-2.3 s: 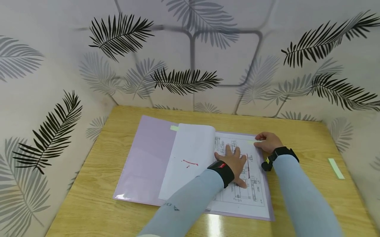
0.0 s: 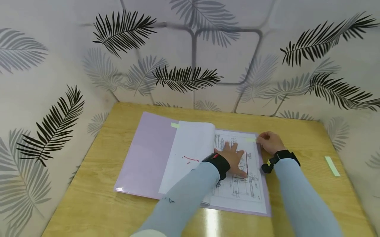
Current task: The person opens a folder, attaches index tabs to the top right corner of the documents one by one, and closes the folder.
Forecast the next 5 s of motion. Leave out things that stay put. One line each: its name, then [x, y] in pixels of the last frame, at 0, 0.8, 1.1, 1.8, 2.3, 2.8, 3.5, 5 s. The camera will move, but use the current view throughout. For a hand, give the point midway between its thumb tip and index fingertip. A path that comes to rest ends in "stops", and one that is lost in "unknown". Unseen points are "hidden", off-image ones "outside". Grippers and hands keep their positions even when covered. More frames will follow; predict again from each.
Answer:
pale green index tab: [252, 140] [257, 140] [257, 140] [257, 140] [257, 140] [257, 140] [257, 140] [259, 132]
left hand: [242, 160] [176, 181] [177, 183] [179, 186] stops
right hand: [255, 136] [248, 172] [248, 183] [245, 187] [244, 186] [242, 185] [242, 184] [244, 169]

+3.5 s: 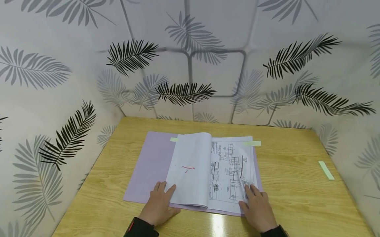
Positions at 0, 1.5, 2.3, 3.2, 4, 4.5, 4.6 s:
white technical drawing page: [233, 173] [231, 171] hidden [189, 169] stops
left hand: [180, 191] [179, 191] [178, 187] [169, 181] [175, 186] stops
right hand: [240, 187] [240, 172] unknown

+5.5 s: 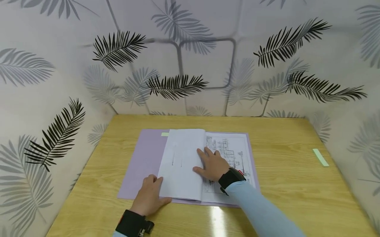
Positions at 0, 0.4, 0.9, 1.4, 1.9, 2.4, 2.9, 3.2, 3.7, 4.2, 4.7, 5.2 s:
pale green index tab pad: [321, 157] [321, 157] [321, 157] [321, 157] [321, 157] [316, 153] [314, 152] [313, 153] [294, 145] [235, 144] [205, 153] [203, 151]
left hand: [170, 183] [170, 183] [170, 182] [171, 172] [169, 165] [168, 161] [168, 158] [168, 157] [171, 156] [188, 155] [206, 156] [204, 157]
right hand: [196, 156] [197, 155] [208, 150] [262, 140] [304, 150] [311, 159] [310, 158] [311, 158] [290, 149] [237, 148] [208, 155] [211, 151]

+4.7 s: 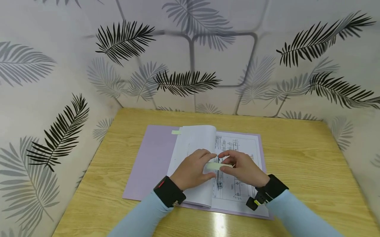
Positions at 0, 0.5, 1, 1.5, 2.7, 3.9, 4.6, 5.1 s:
pale green index tab pad: [218, 167] [217, 164] [215, 164] [217, 160] [220, 168] [299, 160] [328, 160] [337, 159]
pale green index tab: hidden hidden hidden hidden [209, 158] [197, 157] stops
left hand: [215, 162] [214, 162] [214, 162] [209, 157] [210, 154] [200, 155] stops
right hand: [218, 160] [221, 156] [218, 157] [219, 155] [213, 156] [292, 152] [322, 161] [331, 162]

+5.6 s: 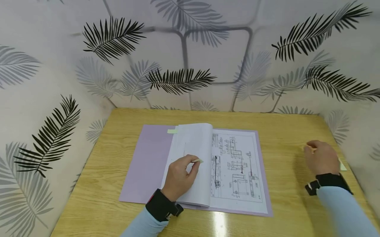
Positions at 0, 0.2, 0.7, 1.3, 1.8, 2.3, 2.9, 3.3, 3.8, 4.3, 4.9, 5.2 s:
pale green index tab: [197, 161] [206, 165] [219, 172] [218, 176] [222, 176] [235, 161] [251, 140] [250, 138] [249, 138] stops
left hand: [201, 159] [207, 161] [215, 166] [218, 171] [217, 170] [220, 170] [216, 182] [216, 186] stops
right hand: [289, 143] [252, 152] [217, 169] [221, 174] [222, 172] [232, 156] [249, 136] [247, 136] [246, 135] [244, 136] stops

